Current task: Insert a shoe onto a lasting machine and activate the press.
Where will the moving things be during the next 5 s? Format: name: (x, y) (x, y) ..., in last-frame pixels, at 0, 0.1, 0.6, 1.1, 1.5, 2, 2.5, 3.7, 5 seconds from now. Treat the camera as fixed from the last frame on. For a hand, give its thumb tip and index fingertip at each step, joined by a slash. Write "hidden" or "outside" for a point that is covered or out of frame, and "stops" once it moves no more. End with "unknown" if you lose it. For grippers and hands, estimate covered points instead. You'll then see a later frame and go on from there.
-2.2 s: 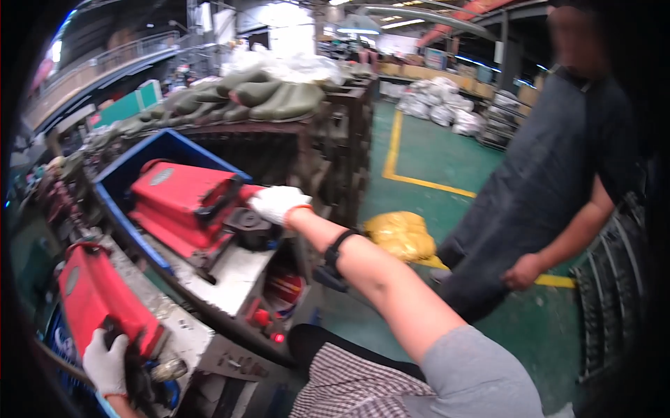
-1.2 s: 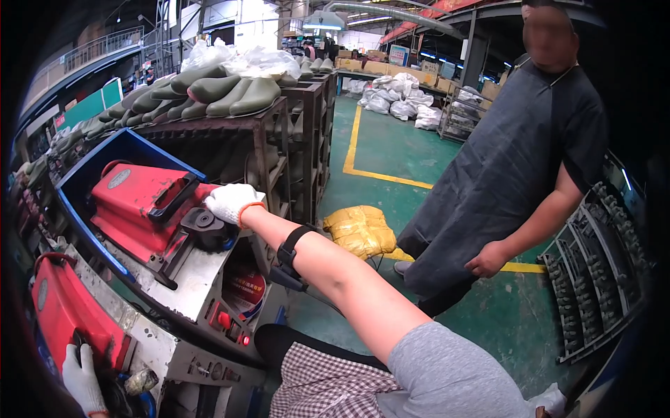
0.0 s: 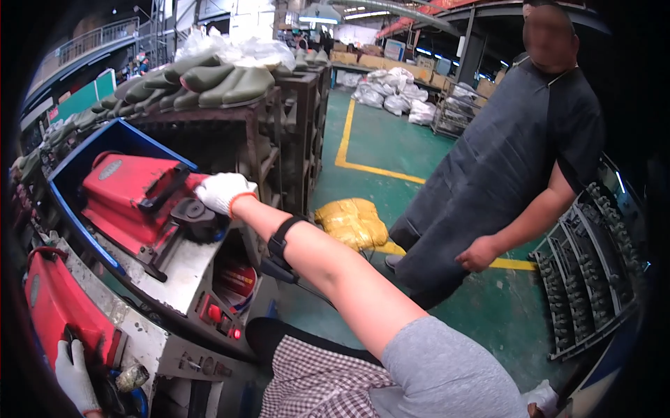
red press lid with black handle: (131, 195) (131, 195) (131, 195) (131, 195) (131, 195) (139, 110) (149, 78) (121, 128) (121, 128)
black shoe on green last: hidden hidden hidden hidden hidden (155, 214) (141, 204) hidden hidden
left hand: (71, 342)/(71, 353) (70, 341)/(72, 352) (69, 344)/(69, 353) (72, 345)/(70, 345) (127, 281)/(117, 241) (131, 173)/(127, 134) (104, 134)/(97, 91) unknown
right hand: (199, 189)/(207, 194) (200, 188)/(208, 195) (201, 189)/(208, 195) (200, 192)/(209, 196) (205, 227)/(205, 200) (186, 201)/(184, 183) (137, 184)/(149, 187) (107, 304)/(97, 269) (133, 409)/(107, 390)

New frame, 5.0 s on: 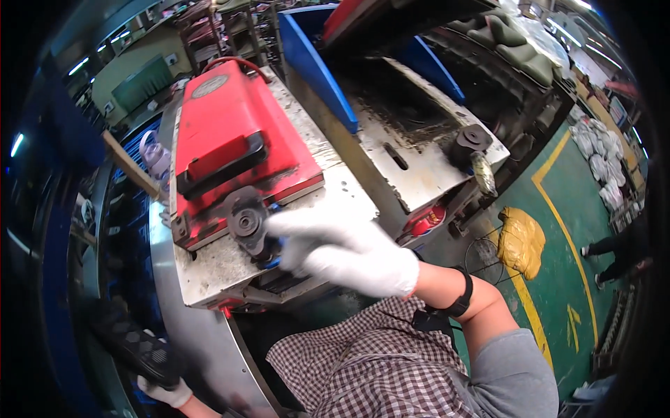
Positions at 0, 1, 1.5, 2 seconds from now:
red press lid with black handle: (387, 18) (393, 1) (385, 2) (388, 78)
black shoe on green last: (136, 345) (384, 78) (390, 82) hidden
left hand: (147, 375)/(137, 343) outside outside (453, 79)/(447, 68)
right hand: (305, 267)/(269, 224) (393, 89)/(393, 71) (395, 96)/(396, 77) (465, 198)/(462, 180)

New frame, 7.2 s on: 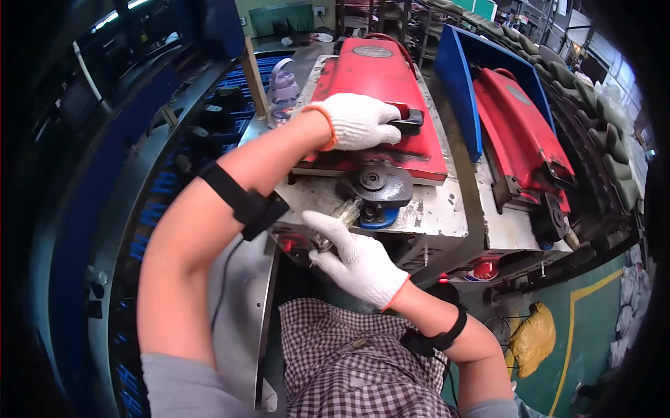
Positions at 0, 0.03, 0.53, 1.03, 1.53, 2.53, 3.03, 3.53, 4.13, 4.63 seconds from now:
red press lid with black handle: (372, 99) (372, 97) (410, 27) (378, 16) (378, 16) (378, 16) (378, 16) (378, 16) (393, 7) (383, 83)
black shoe on green last: hidden hidden (366, 104) (380, 112) (204, 188) (174, 196) hidden hidden hidden hidden
black shoe on green last: hidden hidden hidden hidden (120, 270) (136, 279) (167, 250) (375, 122) (372, 82) hidden
left hand: (396, 137)/(389, 124) (395, 135)/(390, 121) (400, 12)/outside (300, 113)/(288, 76) (190, 205)/(207, 186) (139, 252)/(140, 295) (144, 267)/(157, 229) (307, 143)/(308, 120) outside (380, 53)/(365, 60)
right hand: (321, 256)/(310, 211) (322, 257)/(310, 213) (369, 110)/(391, 90) (405, 88)/(384, 102) (392, 178)/(358, 126) (476, 171)/(466, 152) (313, 214)/(295, 172) (399, 99)/(367, 95) (336, 105)/(357, 91) (365, 240)/(362, 243)

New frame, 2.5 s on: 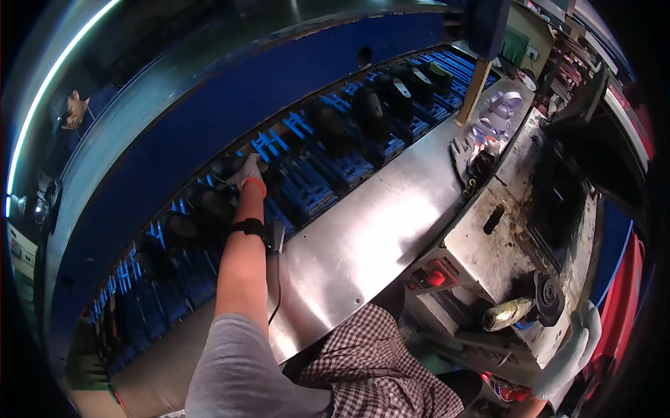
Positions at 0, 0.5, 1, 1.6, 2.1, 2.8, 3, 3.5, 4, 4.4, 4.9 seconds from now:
red press lid with black handle: (612, 131) (612, 131) (612, 131) (629, 146) (584, 196) (573, 201) stops
metal cam latch with taped handle: (544, 298) (544, 298) (544, 298) (544, 298) (544, 298) (554, 309) (561, 318) stops
black shoe on green last: (232, 169) (305, 183) (612, 292) (583, 191) hidden hidden hidden hidden hidden hidden hidden
left hand: (257, 152)/(227, 187) (280, 195)/(321, 164) (565, 249)/(556, 209) unknown
right hand: (588, 331)/(592, 309) (523, 306)/(528, 251) (610, 253)/(593, 222) (544, 181)/(558, 178) (501, 326)/(491, 323) (539, 306)/(527, 301) (547, 358)/(553, 335) (583, 397)/(578, 397) (585, 392)/(578, 393) stops

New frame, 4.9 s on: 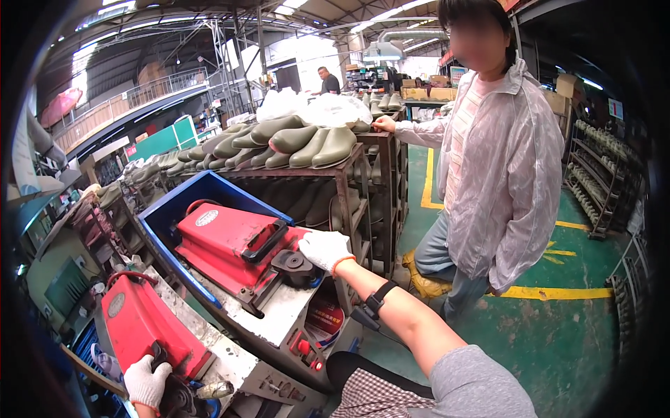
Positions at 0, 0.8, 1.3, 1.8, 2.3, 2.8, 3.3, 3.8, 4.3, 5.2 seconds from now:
red press lid with black handle: (232, 242) (232, 242) (232, 242) (232, 242) (232, 242) (232, 242) (232, 242) (237, 208) (233, 152) (218, 173)
black shoe on green last: hidden hidden hidden hidden hidden hidden hidden hidden (245, 249) outside
left hand: (167, 369)/(155, 366) (162, 364)/(154, 368) (162, 363)/(154, 367) (163, 363)/(154, 367) (163, 365)/(153, 365) (185, 341)/(158, 316) (264, 292)/(253, 261) (254, 244)/(240, 210) (216, 176)/(199, 145) unknown
right hand: (303, 242)/(309, 245) (302, 242)/(308, 246) (303, 242)/(309, 246) (303, 242)/(309, 245) (303, 242)/(309, 246) (305, 233)/(311, 233) (310, 254)/(311, 245) (284, 251)/(280, 239) (233, 241)/(242, 232) (238, 409)/(217, 398)

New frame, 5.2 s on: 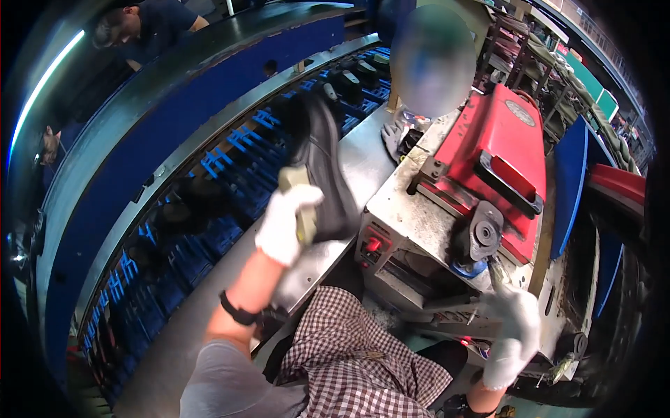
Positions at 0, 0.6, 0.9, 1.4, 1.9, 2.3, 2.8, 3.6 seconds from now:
red press lid with black handle: (618, 193) (618, 193) (618, 193) (618, 193) (618, 193) (618, 193) (618, 193) (647, 236)
black shoe on green last: (319, 172) (265, 136) (270, 137) (270, 137) (270, 137) hidden hidden hidden
black shoe on green last: (204, 199) (204, 199) (204, 199) (211, 179) (222, 186) (343, 229) (573, 289) (577, 250)
left hand: (310, 200)/(316, 194) (280, 139)/(256, 138) (207, 171)/(183, 193) (226, 170)/(190, 179) (205, 170)/(216, 174) (273, 256)/(327, 209) (616, 270)/(614, 169) unknown
right hand: (505, 339)/(506, 299) (545, 344)/(546, 323) (538, 338)/(540, 322) (528, 342)/(529, 325) (527, 333)/(530, 315) (468, 342)/(473, 291) (596, 335)/(601, 296) (572, 263)/(587, 245)

